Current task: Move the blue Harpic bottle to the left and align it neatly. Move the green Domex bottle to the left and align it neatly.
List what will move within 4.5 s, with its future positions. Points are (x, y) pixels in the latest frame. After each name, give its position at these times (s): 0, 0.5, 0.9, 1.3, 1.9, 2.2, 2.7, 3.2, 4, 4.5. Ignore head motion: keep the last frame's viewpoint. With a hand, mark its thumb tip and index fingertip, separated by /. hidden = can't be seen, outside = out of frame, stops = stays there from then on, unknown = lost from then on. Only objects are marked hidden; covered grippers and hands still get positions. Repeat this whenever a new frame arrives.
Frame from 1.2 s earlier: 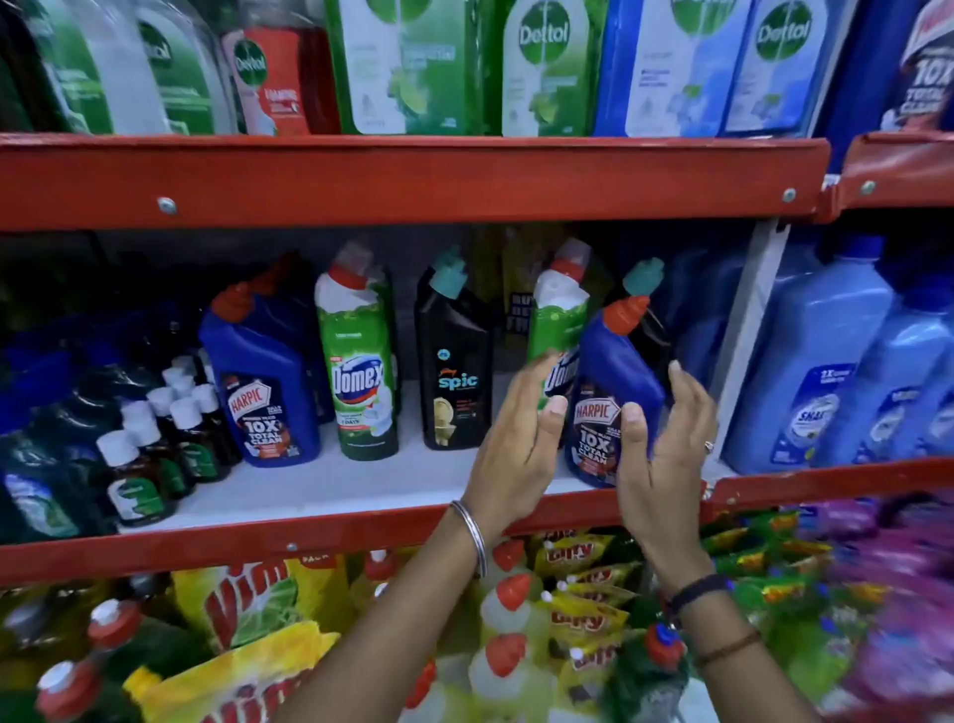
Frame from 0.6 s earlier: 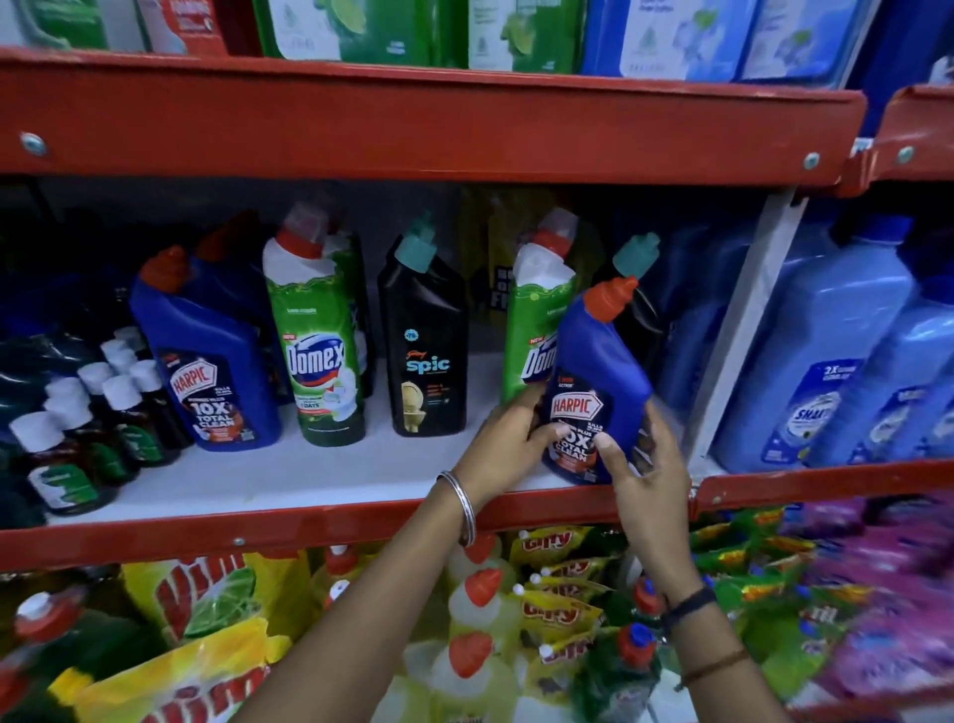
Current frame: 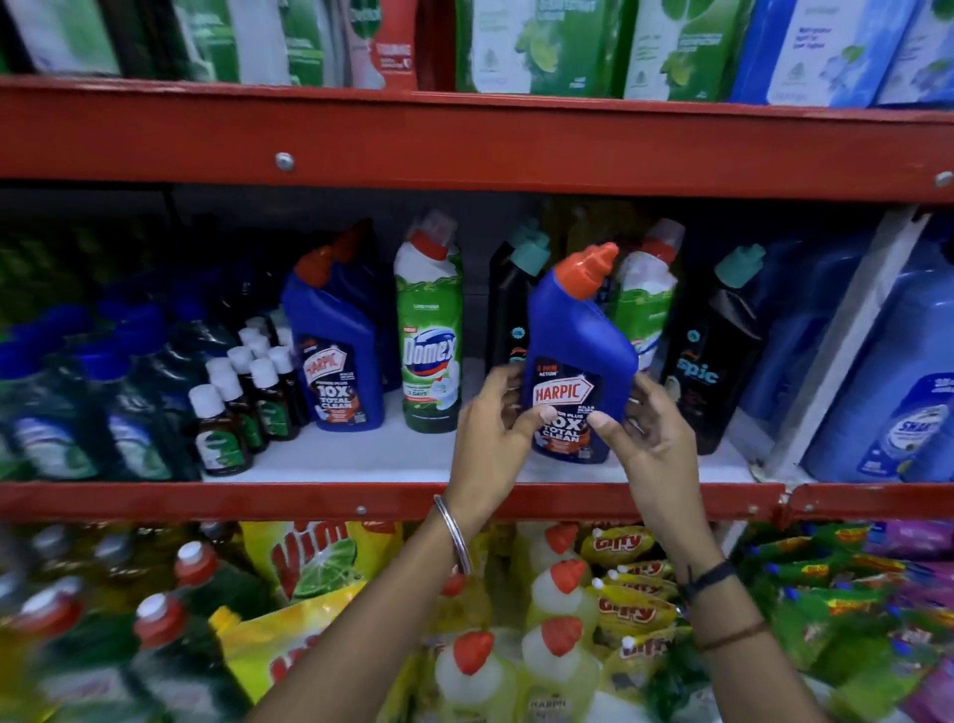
blue Harpic bottle: (575, 365) (362, 370) (315, 378) stops
green Domex bottle: (641, 310) (641, 310) (641, 310) (641, 310) (641, 310) (632, 332) (634, 339) (523, 345) (427, 351) (424, 356)
left hand: (547, 409)/(535, 370) (342, 410)/(329, 369) (294, 417)/(280, 367) (296, 415)/(268, 365) (563, 406)/(557, 368) (599, 394)/(598, 357) (598, 409)/(589, 349) (490, 416)/(475, 353) (402, 423)/(381, 361) (480, 415)/(469, 363)
right hand: (592, 416)/(613, 368) (381, 415)/(401, 367) (332, 419)/(353, 375) (337, 417)/(358, 390) (664, 382)/(656, 368) (646, 381)/(638, 359) (627, 391)/(639, 362) (522, 397)/(543, 367) (432, 401)/(458, 369) (512, 401)/(524, 376)

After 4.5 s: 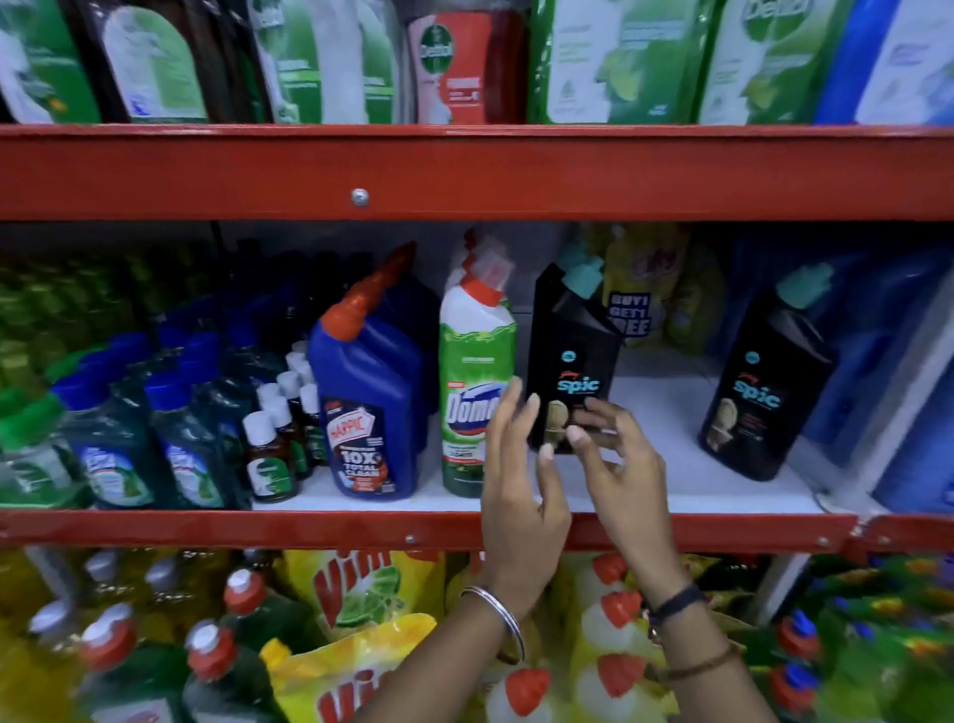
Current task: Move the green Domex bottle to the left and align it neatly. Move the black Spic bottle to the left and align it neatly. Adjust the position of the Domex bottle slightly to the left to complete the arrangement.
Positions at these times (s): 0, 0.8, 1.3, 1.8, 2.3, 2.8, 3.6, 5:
black Spic bottle: (768, 382) (767, 376) (712, 382) (594, 388) (590, 396) stops
left hand: (542, 444)/(531, 391) (731, 413)/(722, 388) (698, 437)/(674, 384) (576, 451)/(556, 386) (578, 425)/(546, 381) (557, 421)/(550, 382) (452, 430)/(449, 378) (289, 431)/(313, 382)
right hand: (572, 429)/(582, 401) (759, 431)/(800, 405) (729, 436)/(759, 399) (611, 448)/(635, 405) (632, 428)/(629, 401) (686, 420)/(627, 398) (535, 445)/(515, 395) (420, 434)/(420, 402)

